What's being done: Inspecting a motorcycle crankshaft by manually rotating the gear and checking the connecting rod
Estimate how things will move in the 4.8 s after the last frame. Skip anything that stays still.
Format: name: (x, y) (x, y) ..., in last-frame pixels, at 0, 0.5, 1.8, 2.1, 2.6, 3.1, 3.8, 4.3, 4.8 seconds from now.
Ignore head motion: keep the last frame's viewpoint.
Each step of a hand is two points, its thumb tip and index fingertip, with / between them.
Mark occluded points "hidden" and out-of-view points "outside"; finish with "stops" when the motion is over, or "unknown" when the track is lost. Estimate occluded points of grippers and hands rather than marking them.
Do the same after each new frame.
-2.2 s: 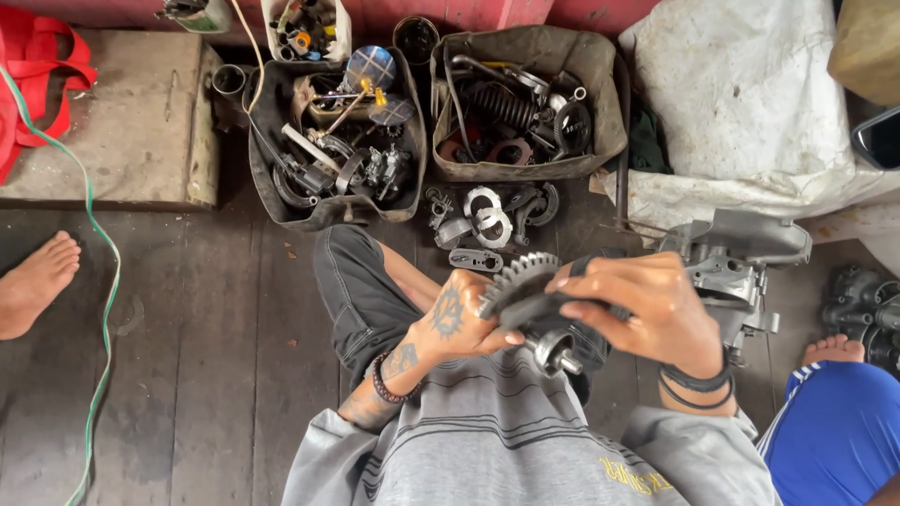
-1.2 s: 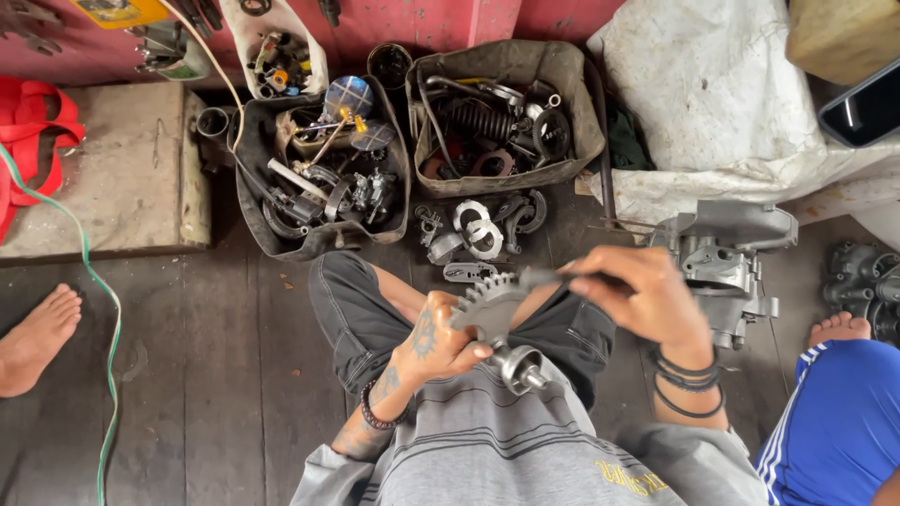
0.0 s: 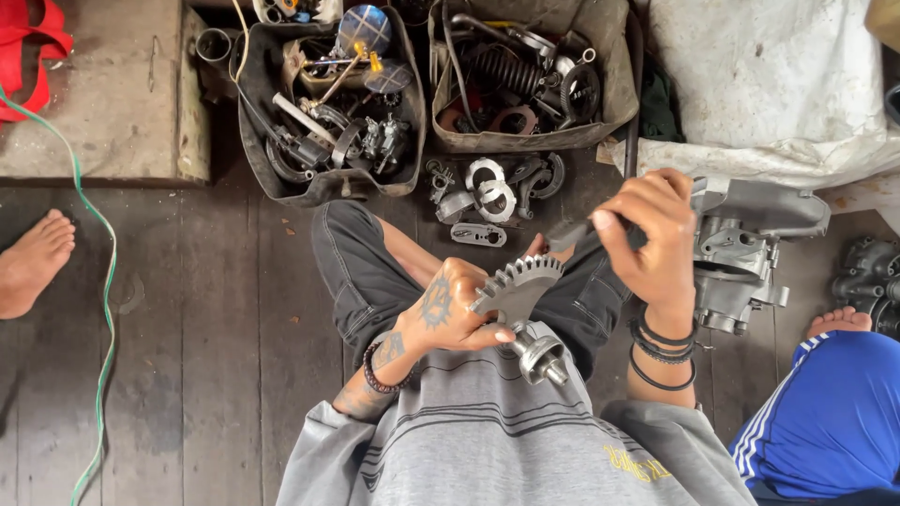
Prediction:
steel shaft with toothed sector gear: (519, 309) (524, 321) (519, 338) (516, 347) (529, 320) (530, 304) (523, 305) (513, 295) (523, 260)
dark-handled wire brush: (607, 222) (619, 238) (631, 237) (634, 230) (617, 237) (618, 216) (607, 233) (626, 215) (582, 224)
left hand: (510, 345)/(473, 322) (508, 346)/(475, 322) (500, 366)/(477, 343) (500, 377)/(477, 352) (541, 359)/(487, 326) (543, 321)/(498, 315) (532, 286)/(499, 306) (522, 296)/(510, 290) (535, 280)/(500, 289)
right hand: (594, 207)/(594, 223) (600, 228)/(588, 253) (586, 258)/(593, 276) (590, 250)/(604, 267) (569, 239)/(585, 264) (578, 204)/(592, 236) (555, 227)/(581, 255) (648, 285)/(577, 228) (545, 265)/(536, 235)

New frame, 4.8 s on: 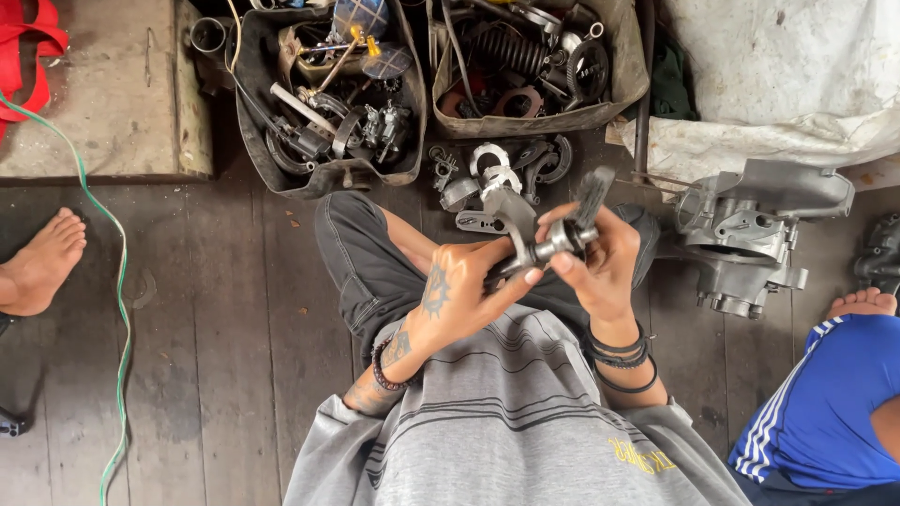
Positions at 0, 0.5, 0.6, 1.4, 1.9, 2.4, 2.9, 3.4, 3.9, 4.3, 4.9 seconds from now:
steel shaft with toothed sector gear: (526, 247) (523, 245) (523, 245) (540, 260) (540, 266) (490, 242) (510, 252) (520, 239) (508, 249) (475, 272) (468, 283)
dark-handled wire brush: (589, 208) (589, 201) (590, 203) (600, 223) (571, 196) (593, 179) (564, 271) (549, 284) (558, 285) (584, 278) (567, 274)
left hand: (538, 269)/(503, 278) (523, 268)/(499, 276) (522, 267)/(497, 278) (501, 248)/(491, 187) (510, 256)/(523, 229) (501, 256)/(499, 246) (504, 283)/(494, 290) (505, 280)/(483, 291) (476, 274)/(455, 292) (454, 284)/(460, 262) (465, 287)/(436, 271)
right hand: (549, 253)/(540, 220) (553, 242)/(536, 212) (546, 261)/(538, 207) (563, 238)/(546, 209) (562, 222)/(519, 211) (580, 212)/(565, 185) (569, 286)/(564, 307) (550, 280)/(568, 308) (556, 284)/(552, 296) (593, 285)/(567, 269) (577, 285)/(557, 254)

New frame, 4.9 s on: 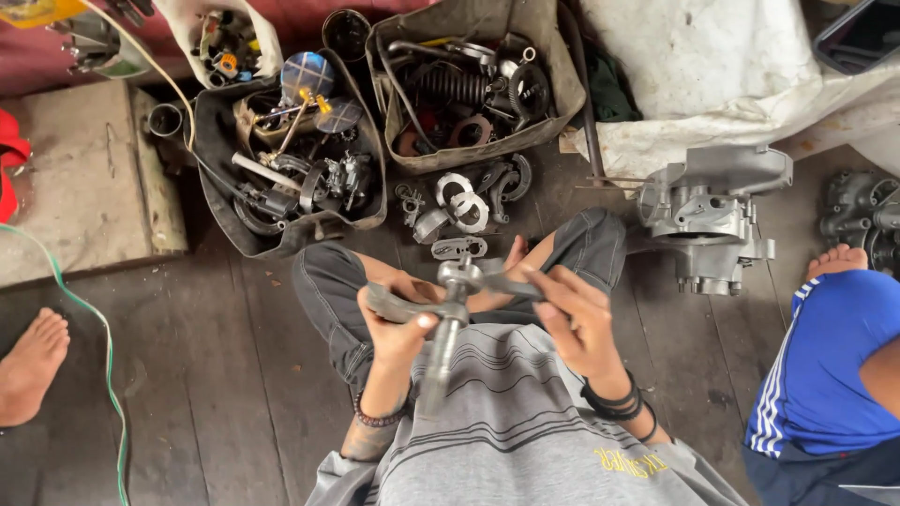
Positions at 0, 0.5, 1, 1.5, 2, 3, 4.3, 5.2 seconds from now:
steel shaft with toothed sector gear: (442, 313) (435, 316) (444, 298) (434, 325) (434, 322) (445, 309) (436, 300) (435, 272)
dark-handled wire brush: (532, 291) (529, 270) (543, 268) (535, 275) (518, 287) (500, 309) (541, 330) (508, 307)
left hand: (438, 319)/(410, 306) (410, 317)/(413, 309) (421, 338)/(421, 294) (405, 362)/(394, 313) (358, 339)/(389, 298) (365, 278)/(418, 268) (360, 267)/(411, 261) (407, 285)/(395, 261)
right hand: (542, 301)/(520, 274) (543, 286)/(519, 282) (561, 262)/(530, 276) (535, 277)/(525, 282) (504, 283)/(500, 291) (496, 297)/(502, 239) (549, 305)/(531, 341) (503, 306)/(498, 307)

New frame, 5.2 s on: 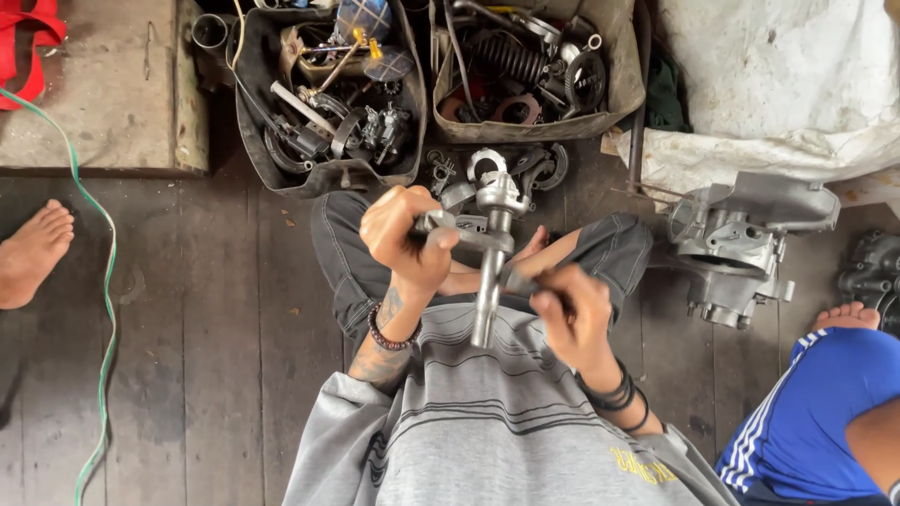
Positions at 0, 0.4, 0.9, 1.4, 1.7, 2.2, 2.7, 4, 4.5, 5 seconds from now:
steel shaft with toothed sector gear: (488, 242) (483, 235) (486, 220) (475, 253) (511, 295) (496, 272) (481, 272) (482, 268) (481, 272) (483, 277)
dark-handled wire brush: (541, 291) (524, 318) (566, 305) (517, 301) (579, 292) (564, 211) (608, 215) (548, 277) (540, 279) (586, 247)
left hand: (465, 249)/(443, 225) (453, 228)/(436, 212) (458, 194)/(443, 206) (483, 232)/(479, 205) (414, 288)/(532, 202) (481, 238)/(475, 249) (483, 229)/(460, 226) (450, 248)/(486, 211) (482, 250)/(477, 218) (474, 252)/(446, 282)
right hand: (538, 289)/(529, 290) (517, 316)/(510, 313) (556, 329)/(553, 286) (508, 301)/(492, 274) (529, 296)/(530, 274) (527, 225)/(521, 213) (602, 220)/(602, 210) (533, 273)/(542, 271) (526, 276)/(532, 273) (557, 247)/(557, 238)

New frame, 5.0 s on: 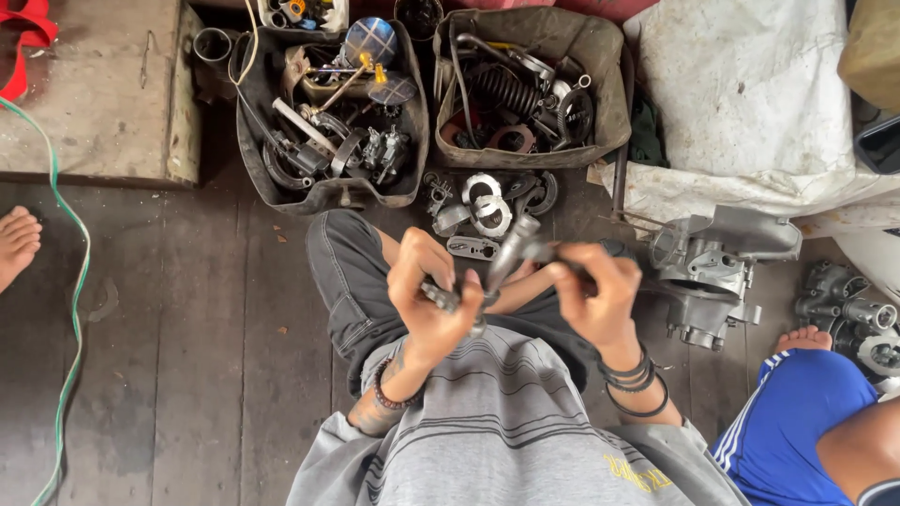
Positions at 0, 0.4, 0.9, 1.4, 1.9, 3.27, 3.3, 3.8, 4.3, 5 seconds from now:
steel shaft with toothed sector gear: (481, 288) (485, 291) (499, 291) (503, 294) (505, 284) (490, 296) (489, 294) (487, 302) (528, 246) (508, 327)
dark-handled wire brush: (577, 263) (581, 265) (591, 259) (587, 266) (568, 267) (582, 261) (575, 271) (603, 234) (572, 243) (531, 298)
left hand: (472, 263)/(444, 292) (477, 271)/(458, 311) (492, 268)/(460, 303) (492, 271)/(458, 300) (496, 278)/(494, 322) (480, 276)/(443, 304) (479, 275)/(442, 304) (487, 270)/(444, 258) (542, 296)/(520, 232) (469, 287)/(508, 307)
right hand: (549, 262)/(549, 253) (555, 258)/(554, 252) (581, 252)/(579, 252) (578, 256)/(578, 256) (559, 265)/(556, 257) (566, 264)/(568, 257) (559, 269)/(564, 262) (611, 258)/(576, 222) (542, 236)/(544, 239) (528, 299)/(532, 286)

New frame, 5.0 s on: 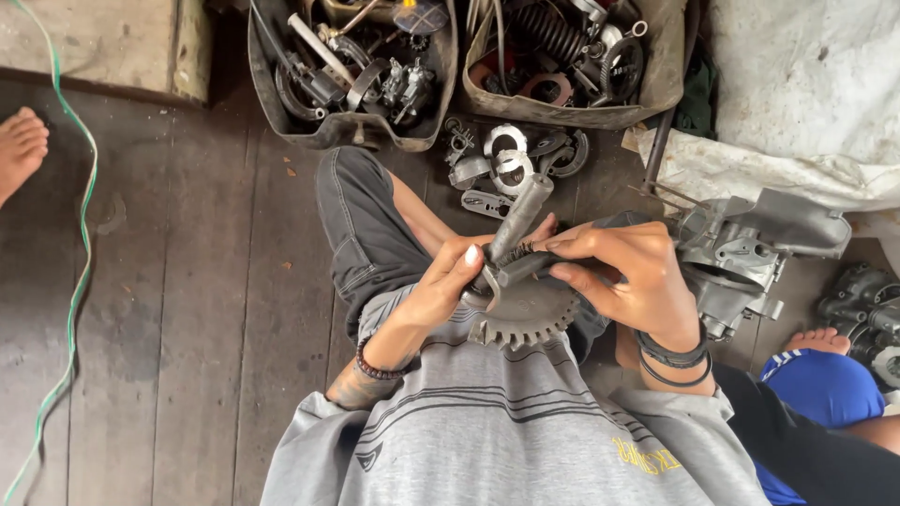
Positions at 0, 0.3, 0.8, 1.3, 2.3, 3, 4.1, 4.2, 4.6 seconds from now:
steel shaft with toothed sector gear: (517, 288) (518, 299) (521, 319) (537, 304) (538, 315) (485, 252) stops
dark-handled wire brush: (548, 260) (577, 246) (570, 274) (604, 266) (696, 241) (588, 247) (585, 241) (581, 248) (555, 267)
left hand: (480, 241)/(520, 267) (487, 268)/(536, 269) (481, 286)/(524, 299) (510, 308)/(514, 292) (523, 322)/(518, 304) (504, 251)/(488, 231) (498, 248)/(483, 223) stops
right hand: (545, 261)/(550, 247) (570, 244)/(569, 224) (570, 274)/(578, 262) (604, 271)/(622, 249) (697, 238)/(710, 202) (575, 250)/(597, 240) (581, 248)/(582, 233) (577, 253)/(577, 243) (548, 264)/(545, 253)

